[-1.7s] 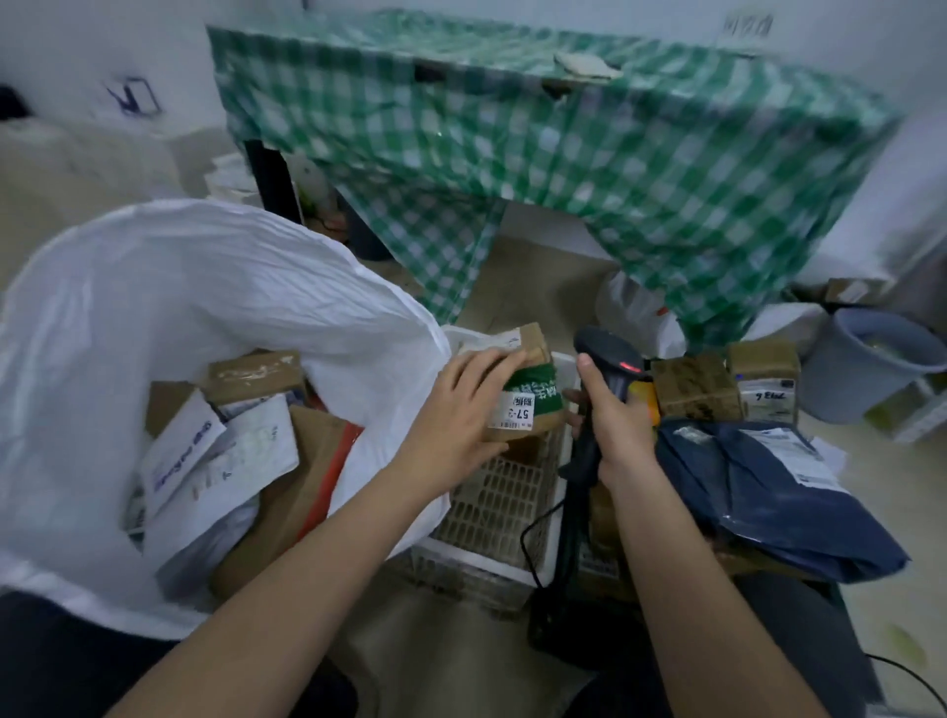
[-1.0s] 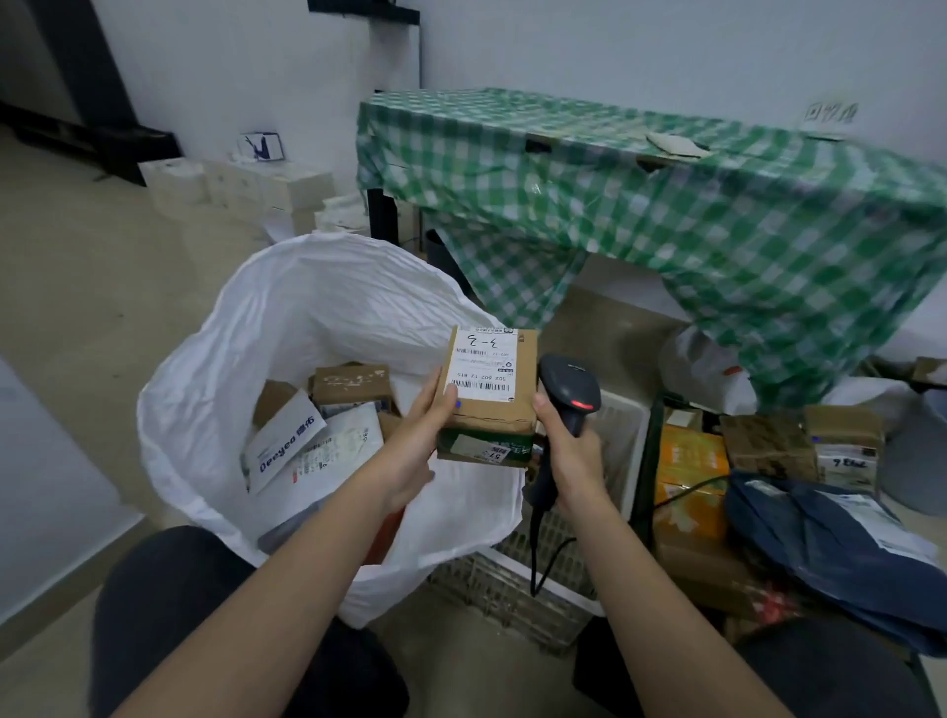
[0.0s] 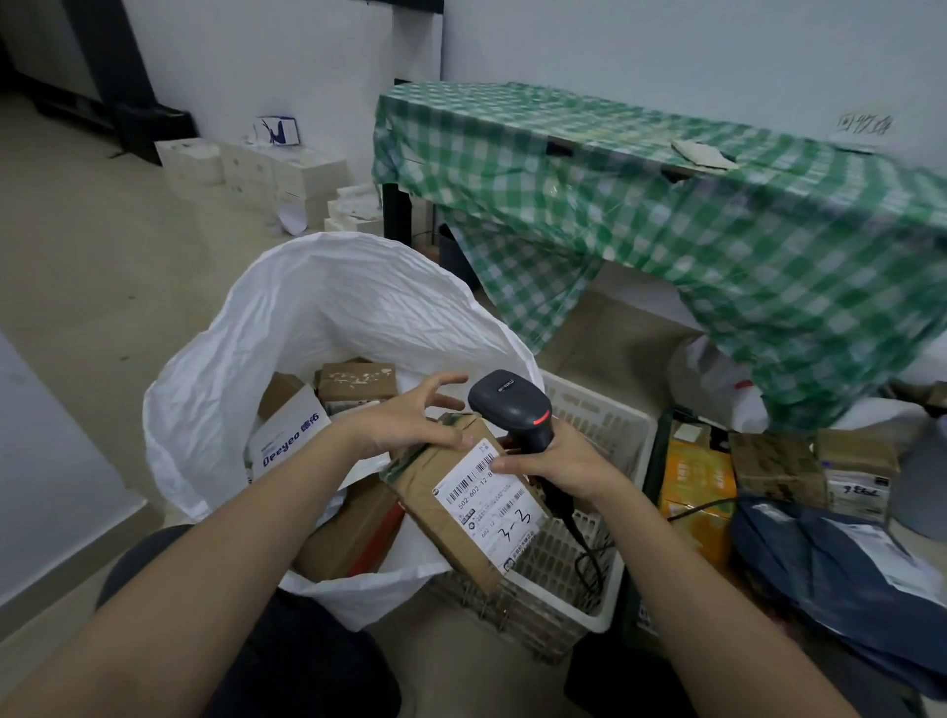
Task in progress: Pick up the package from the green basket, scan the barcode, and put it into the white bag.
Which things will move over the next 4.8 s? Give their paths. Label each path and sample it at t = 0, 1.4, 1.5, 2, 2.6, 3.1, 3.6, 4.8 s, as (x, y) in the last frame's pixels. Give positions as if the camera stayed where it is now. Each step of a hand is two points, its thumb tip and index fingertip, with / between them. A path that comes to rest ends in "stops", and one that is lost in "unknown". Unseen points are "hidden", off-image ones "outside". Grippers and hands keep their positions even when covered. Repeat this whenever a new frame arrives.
black barcode scanner: (515, 410) (482, 436) (493, 449) (497, 514) (510, 463) (579, 437) (650, 418) (701, 400)
cardboard box with green tape: (471, 500) (435, 513) (437, 511) (432, 508) (417, 451) (273, 414) stops
left hand: (477, 448)/(473, 380) (421, 487)/(404, 462) (420, 486)/(398, 465) (418, 482)/(399, 464) (396, 434)/(374, 419) (443, 385)/(431, 358) (598, 409)/(595, 394) (601, 349)/(601, 354)
right hand: (494, 474)/(493, 435) (462, 459)/(479, 462) (480, 473)/(492, 480) (501, 548)/(514, 556) (500, 492)/(513, 506) (558, 456)/(565, 472) (630, 431)/(632, 438) (669, 403)/(672, 408)

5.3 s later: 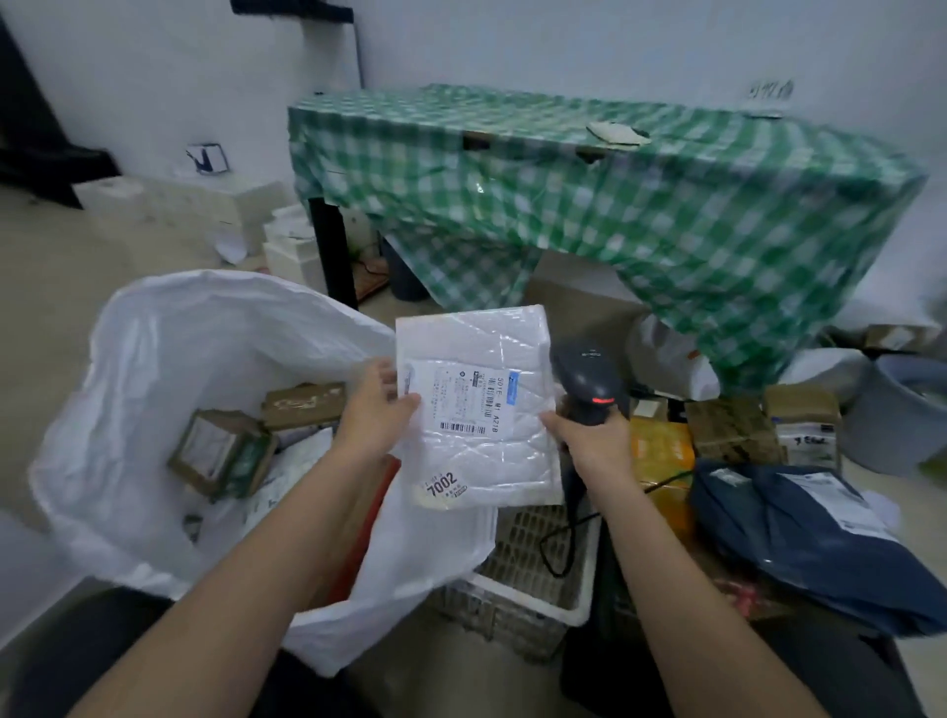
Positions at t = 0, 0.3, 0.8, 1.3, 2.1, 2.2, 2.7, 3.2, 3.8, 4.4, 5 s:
black barcode scanner: (586, 385) (500, 406) (512, 385) (442, 444) (440, 415) (453, 420) (599, 418) (585, 401) (598, 403) (630, 379) (536, 396)
white padded mailer: (478, 407) (467, 454) (384, 432) (397, 405) (263, 426) (279, 501) stops
small cardboard box with white label: (554, 473) (554, 473) (554, 473) (554, 473) (554, 473) (554, 473) (554, 473) (554, 473) (562, 450) (574, 388) (470, 436)
left hand: (415, 387)/(400, 360) (422, 429)/(405, 371) (315, 429)/(306, 414) (313, 414)/(301, 398) (241, 390)/(200, 359) (278, 389)/(260, 361) (512, 391)/(514, 377) (543, 437)/(540, 420) (554, 459)/(550, 439) (562, 410)/(565, 368) (430, 406)/(429, 404)
right hand: (542, 417)/(563, 406) (492, 462)/(502, 443) (503, 417)/(516, 425) (442, 482)/(458, 496) (428, 446)/(437, 453) (440, 452)/(447, 456) (581, 444)/(583, 453) (570, 418)/(572, 420) (581, 421)/(583, 423) (605, 358)/(609, 384) (512, 422)/(516, 417)

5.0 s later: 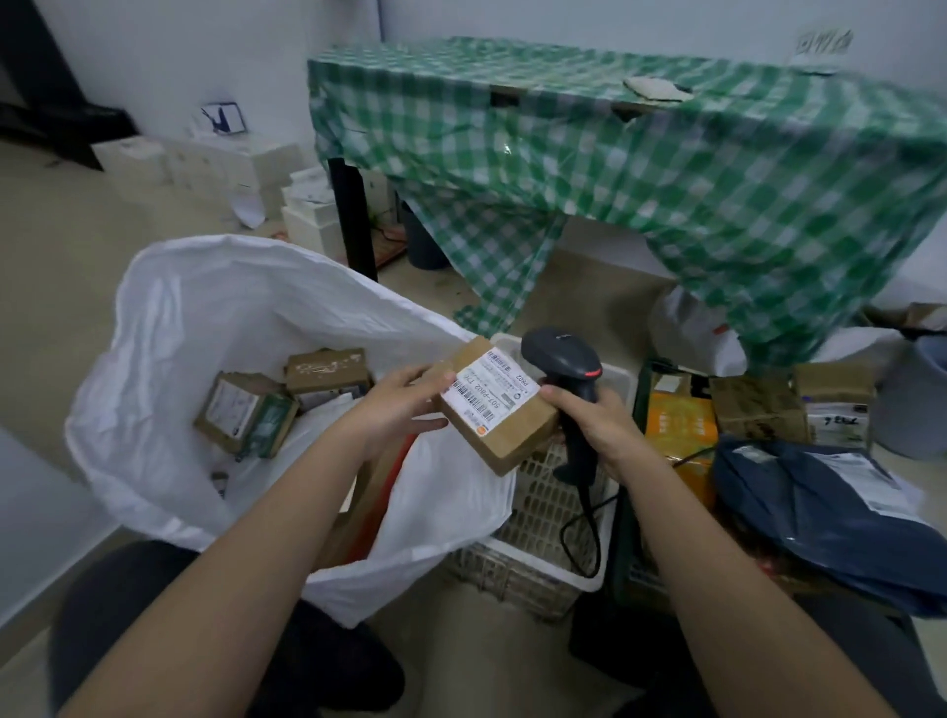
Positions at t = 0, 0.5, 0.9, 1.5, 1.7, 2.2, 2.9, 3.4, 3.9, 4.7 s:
black barcode scanner: (564, 364) (556, 374) (508, 396) (490, 402) (484, 401) (503, 378) (614, 374) (574, 414) (562, 429) (623, 344)
small cardboard box with white label: (494, 403) (465, 388) (444, 380) (432, 381) (426, 381) (286, 363) (304, 411) stops
flat cardboard box with blue-marked label: (537, 409) (537, 409) (537, 409) (537, 409) (537, 409) (537, 409) (537, 409) (532, 420) (527, 432) (577, 356)
left hand: (455, 372)/(453, 370) (436, 395)/(421, 366) (424, 406)/(401, 386) (413, 407)/(383, 384) (406, 409)/(374, 385) (312, 377)/(249, 344) (568, 375)/(565, 366) (533, 420)/(535, 421) (527, 417)/(507, 411) (574, 349)/(548, 330)
right hand: (537, 390)/(542, 386) (526, 391)/(533, 391) (488, 420)/(501, 433) (468, 428)/(479, 442) (463, 426)/(473, 440) (480, 396)/(489, 412) (594, 380)/(595, 396) (558, 422)/(559, 427) (545, 439)/(548, 439) (598, 349)/(611, 350)

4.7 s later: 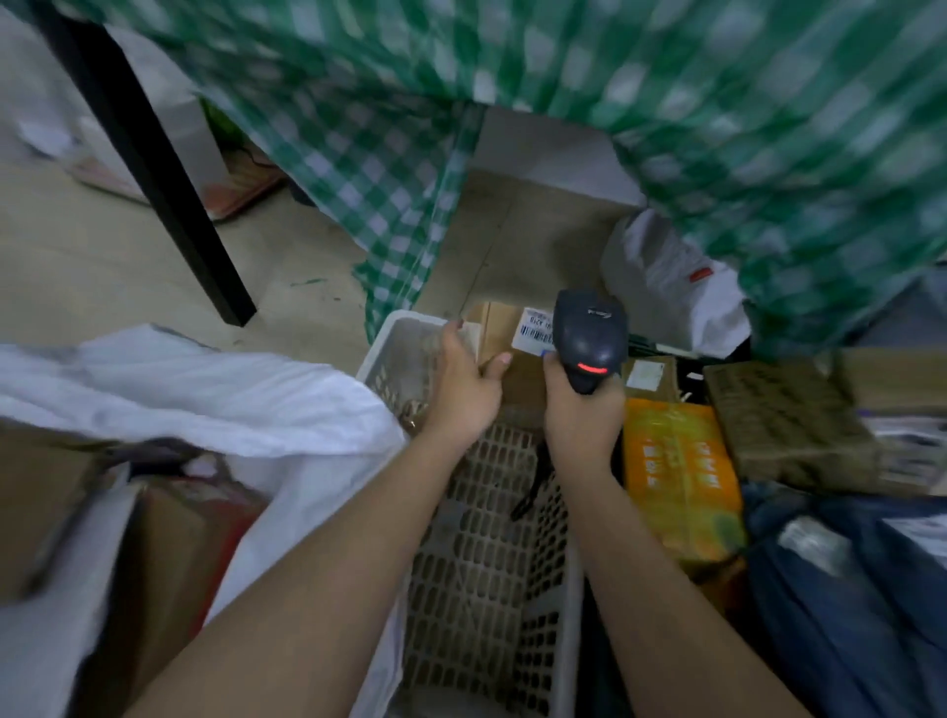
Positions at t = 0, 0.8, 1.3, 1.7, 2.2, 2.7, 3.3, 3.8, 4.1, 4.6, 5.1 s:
black barcode scanner: (589, 342) (413, 679) outside outside outside (461, 671) (549, 446) (522, 412) (532, 413) (671, 447) (586, 587)
flat cardboard box with blue-marked label: (513, 355) (244, 558) (175, 583) (197, 563) outside outside stops
taped cardboard box with large label: (378, 451) (378, 451) (378, 451) (378, 451) (378, 451) (378, 451) (378, 451) (436, 452) (438, 454) (556, 447) (284, 648)
left hand: (506, 353)/(463, 317) outside/(24, 628) outside outside outside outside (447, 459)/(448, 409) (463, 458)/(438, 394) (439, 461)/(422, 409) (521, 523)/(520, 424) outside/(47, 605)
right hand: (548, 355)/(568, 350) outside outside outside outside outside (519, 478)/(523, 501) (499, 439)/(502, 452) (506, 438)/(511, 449) (622, 436)/(630, 435) (425, 660)/(489, 601)

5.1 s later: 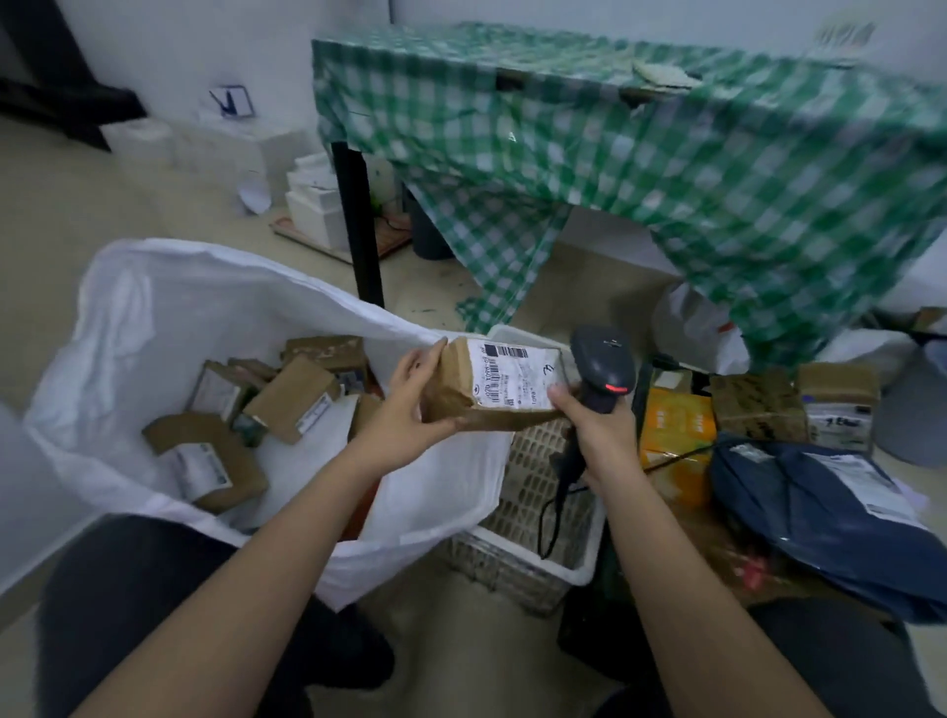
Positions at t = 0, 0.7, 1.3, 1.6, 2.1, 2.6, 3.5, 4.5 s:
black barcode scanner: (602, 369) (455, 437) (434, 423) (443, 385) (580, 412) (600, 392) (530, 387) (570, 403)
taped cardboard box with large label: (496, 383) (403, 411) (388, 410) (291, 371) (207, 436) stops
long cardboard box with blue-marked label: (466, 477) (466, 477) (466, 477) (466, 477) (466, 477) (466, 477) (466, 477) (503, 443)
large white woven bag: (266, 422) (266, 422) (266, 422) (266, 422) (266, 422) (285, 463) (207, 448) (226, 438)
left hand: (473, 422)/(450, 338) (368, 392)/(360, 355) (352, 394)/(344, 355) (273, 358)/(228, 323) (447, 368)/(453, 347) (527, 421)/(536, 389) (414, 421)/(412, 384) (502, 442)/(492, 415)
right hand: (545, 387)/(567, 381) (472, 471)/(492, 475) (449, 458)/(475, 463) (444, 419)/(465, 430) (562, 438)/(574, 448) (582, 409)/(588, 414) (513, 409)/(519, 416) (550, 418)/(554, 424)

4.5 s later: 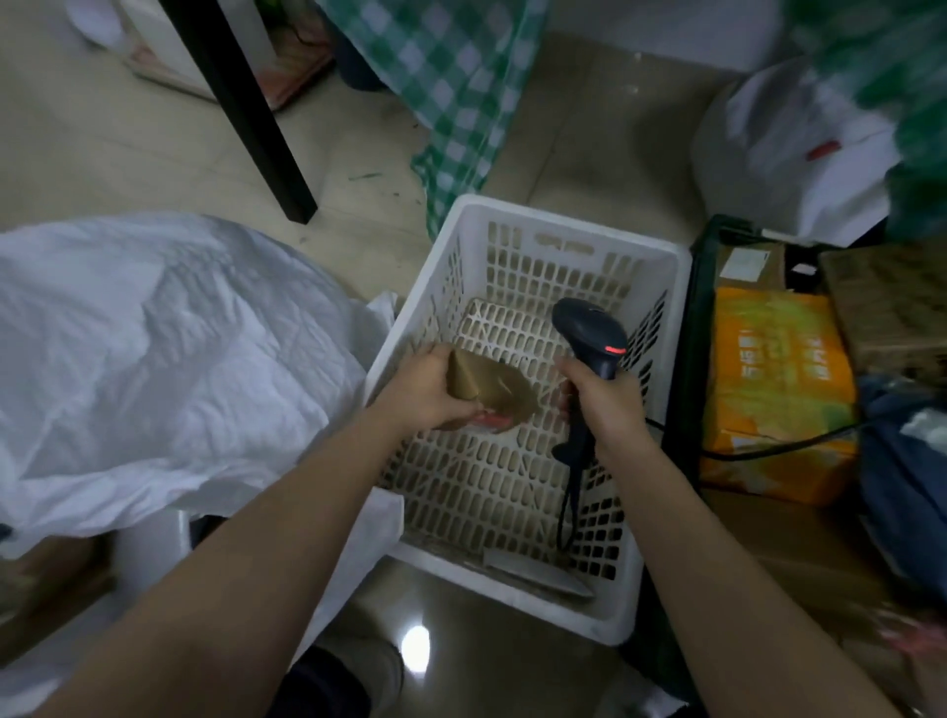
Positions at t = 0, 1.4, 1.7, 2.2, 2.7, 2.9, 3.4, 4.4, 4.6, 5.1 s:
black barcode scanner: (590, 339) (543, 279) (539, 425) (663, 344) (569, 362) (573, 365) (440, 449) (192, 392) (13, 407) outside
long cardboard box with blue-marked label: (488, 391) (223, 512) (94, 492) (291, 528) (251, 506) (282, 488) (49, 426) outside hidden outside
large white woven bag: (170, 429) (170, 429) (170, 429) (170, 429) (170, 429) (170, 429) (170, 429) (170, 429) (198, 395) (156, 387)
left hand: (484, 406)/(465, 358) (225, 467)/(249, 394) (150, 459)/(78, 327) (137, 531)/(158, 415) (52, 592)/(101, 402) (147, 537)/(121, 414) (66, 492)/outside outside outside outside
right hand: (557, 365)/(565, 377) (368, 436)/(412, 384) (360, 504)/(407, 501) (455, 430)/(511, 380) (448, 459)/(506, 396) (454, 460)/(506, 397) (396, 542)/(426, 542) (169, 494)/(189, 474) (22, 505)/(61, 456) outside

